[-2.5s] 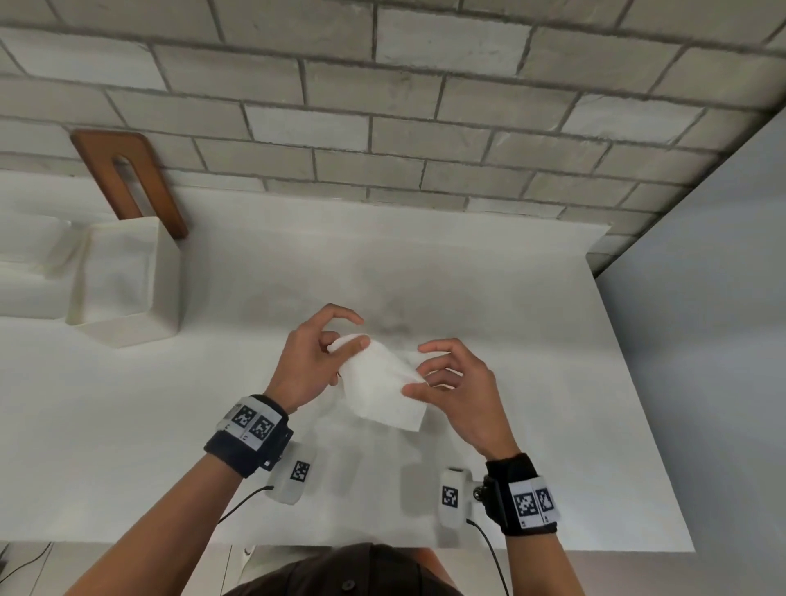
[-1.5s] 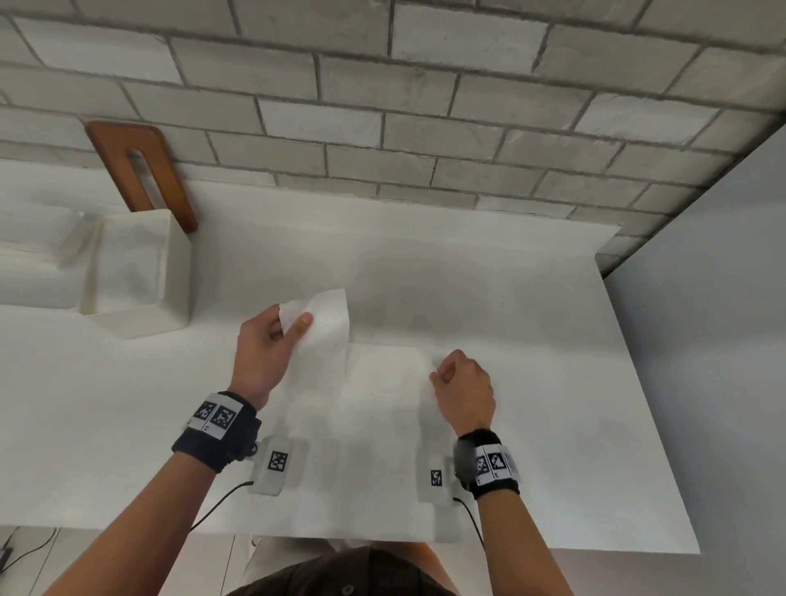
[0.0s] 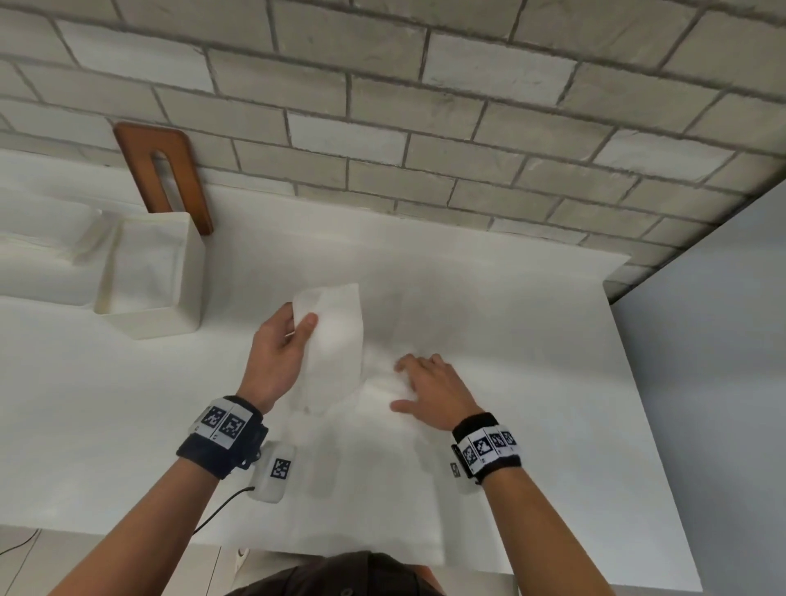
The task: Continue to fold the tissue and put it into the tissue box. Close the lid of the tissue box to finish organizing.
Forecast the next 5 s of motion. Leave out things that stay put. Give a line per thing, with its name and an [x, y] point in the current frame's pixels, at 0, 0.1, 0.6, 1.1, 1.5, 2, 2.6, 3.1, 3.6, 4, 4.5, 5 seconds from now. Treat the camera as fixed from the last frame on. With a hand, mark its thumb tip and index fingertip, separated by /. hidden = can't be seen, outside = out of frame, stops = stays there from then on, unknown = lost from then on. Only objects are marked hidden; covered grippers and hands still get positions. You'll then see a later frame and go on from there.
folded white tissue: [329, 344] [322, 343] [372, 352] [370, 335] [368, 355] [369, 347] [275, 293] [139, 258] [131, 257] [146, 251] [147, 266] [134, 271]
left hand: [313, 311]/[318, 314] [306, 311]/[312, 315] [339, 292]/[369, 294] [337, 303]/[331, 296] [343, 357]/[340, 339] [343, 349]/[361, 313] [242, 268]/[230, 219] [105, 237]/[112, 213] [97, 251]/[115, 223] [146, 263]/[168, 244] [147, 263]/[175, 249] [139, 259]/[168, 236]
right hand: [392, 404]/[400, 373] [395, 398]/[409, 378] [375, 320]/[387, 315] [389, 361]/[398, 352] [405, 364]/[404, 344] [400, 354]/[396, 322] [310, 305]/[312, 275] [157, 279]/[156, 272] [132, 273]/[145, 257] [48, 307]/[88, 289] [84, 314]/[72, 307] [75, 309]/[62, 299]

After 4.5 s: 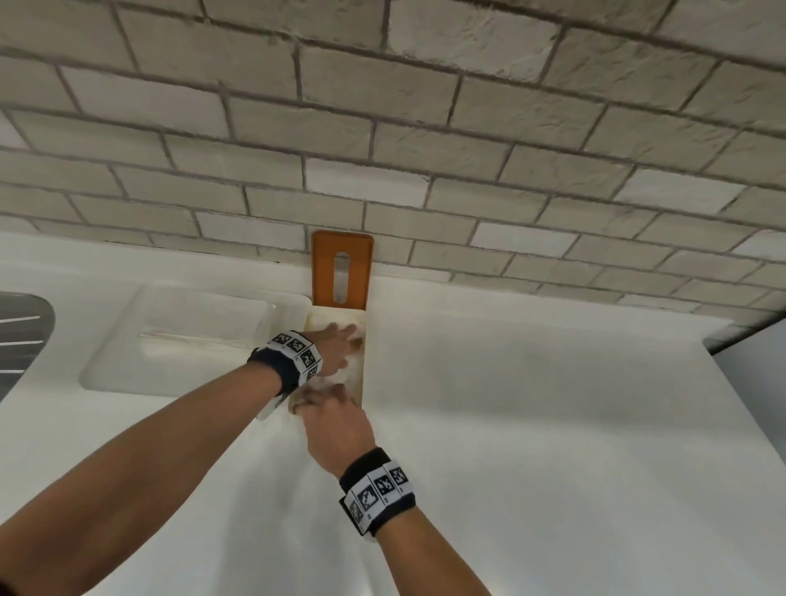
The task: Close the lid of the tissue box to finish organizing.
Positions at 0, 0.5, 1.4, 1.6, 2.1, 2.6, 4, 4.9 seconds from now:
folded white tissue: [345, 362] [344, 370] [324, 359] [324, 359] hidden hidden hidden hidden
bundle of white tissues: hidden hidden hidden hidden [120, 250] [241, 321] [321, 333] [329, 339]
left hand: [342, 358]/[355, 341] [346, 357]/[360, 332] [170, 327]/[186, 324] [168, 311]/[189, 306] [119, 239]/[122, 219] [247, 294]/[243, 290] [320, 322]/[303, 300] [325, 339]/[336, 327]
right hand: [321, 420]/[300, 412] [320, 418]/[299, 407] [186, 346]/[202, 327] [185, 330]/[201, 309] [215, 261]/[236, 248] [325, 320]/[336, 304] [350, 361]/[366, 332] [317, 393]/[316, 373]

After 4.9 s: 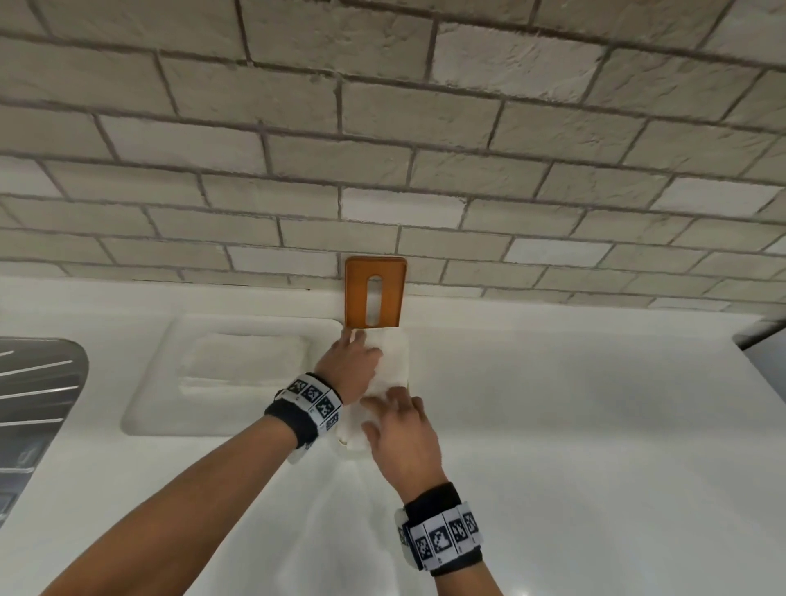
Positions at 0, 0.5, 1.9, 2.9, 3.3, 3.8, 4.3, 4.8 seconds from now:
bundle of white tissues: [383, 372] [373, 374] [348, 388] hidden hidden hidden hidden hidden
bundle of white tissues: hidden hidden [208, 352] [375, 349] [370, 370] [371, 389] [381, 378] [381, 389]
left hand: [369, 368]/[377, 354] [366, 375]/[392, 353] [208, 322]/[229, 325] [362, 295]/[374, 283] [339, 401]/[358, 395] [327, 389]/[355, 376] [384, 383]/[393, 356] [395, 440]/[389, 359]
right hand: [369, 426]/[364, 404] [363, 405]/[373, 395] [248, 345]/[267, 329] [417, 301]/[407, 277] [398, 421]/[384, 407] [406, 440]/[385, 414] [346, 440]/[362, 430] [403, 295]/[400, 282]

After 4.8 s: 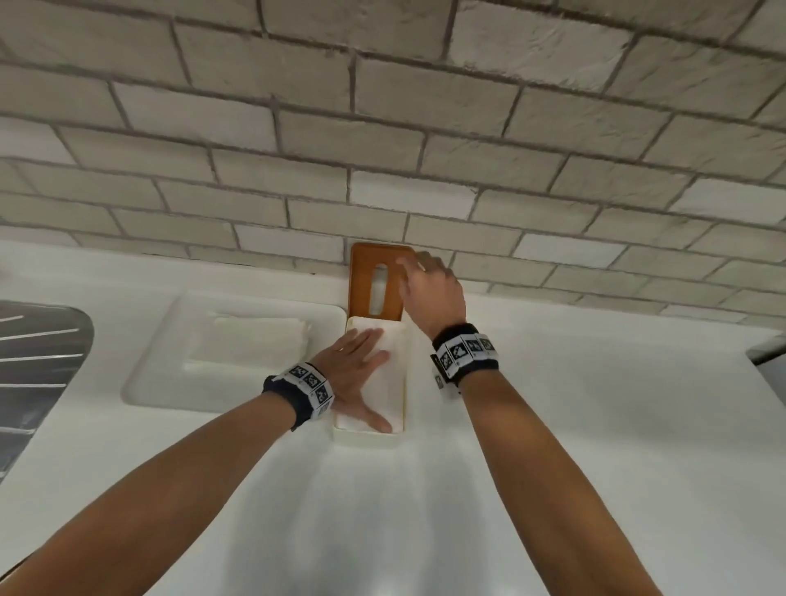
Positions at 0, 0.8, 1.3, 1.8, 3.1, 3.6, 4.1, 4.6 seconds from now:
bundle of white tissues: [378, 375] [378, 393] [367, 401] hidden [377, 371] stops
slotted wooden tissue box lid: [378, 284] [370, 319] [374, 344] [372, 356] [375, 372] stops
left hand: [389, 428]/[389, 347] [395, 430]/[390, 343] [403, 427]/[407, 363] [390, 433]/[392, 353] [393, 333]/[380, 318] [372, 359]/[358, 325] [369, 326]/[369, 308] [369, 347]/[374, 325]
right hand: [407, 283]/[405, 270] [403, 348]/[384, 326] [394, 379]/[380, 379] [388, 399]/[363, 369] [337, 433]/[356, 379] [385, 424]/[398, 387] [384, 371]/[391, 335] [397, 356]/[396, 335]

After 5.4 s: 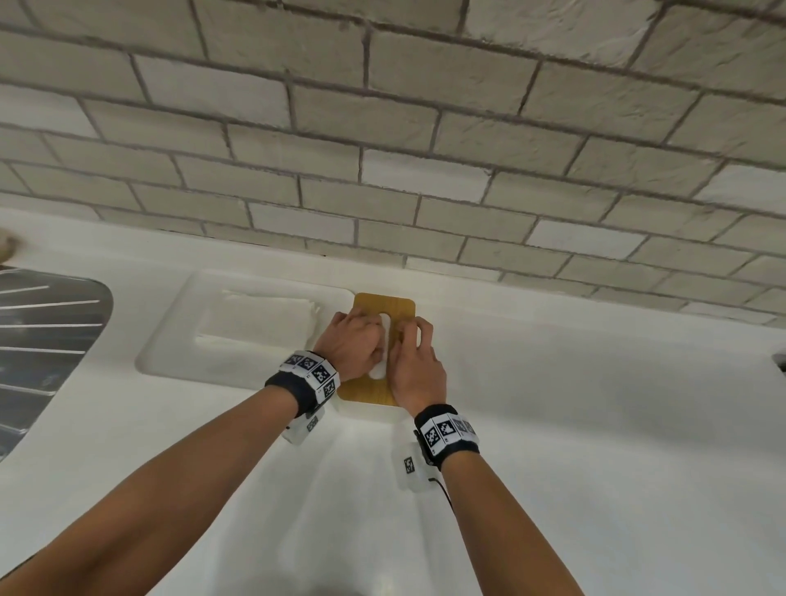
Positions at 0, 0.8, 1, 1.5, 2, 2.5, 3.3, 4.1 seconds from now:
left hand: [378, 349]/[375, 351] [382, 346]/[376, 351] [381, 347]/[374, 351] [374, 349]/[370, 349] [370, 345]/[371, 345] [380, 365]/[380, 357] [378, 346]/[380, 332] [389, 305]/[376, 311]
right hand: [399, 346]/[402, 334] [398, 343]/[402, 328] [397, 343]/[403, 322] [398, 342]/[404, 320] [398, 341]/[402, 319] [398, 342]/[403, 322] [369, 373]/[380, 360] [371, 367]/[378, 364]

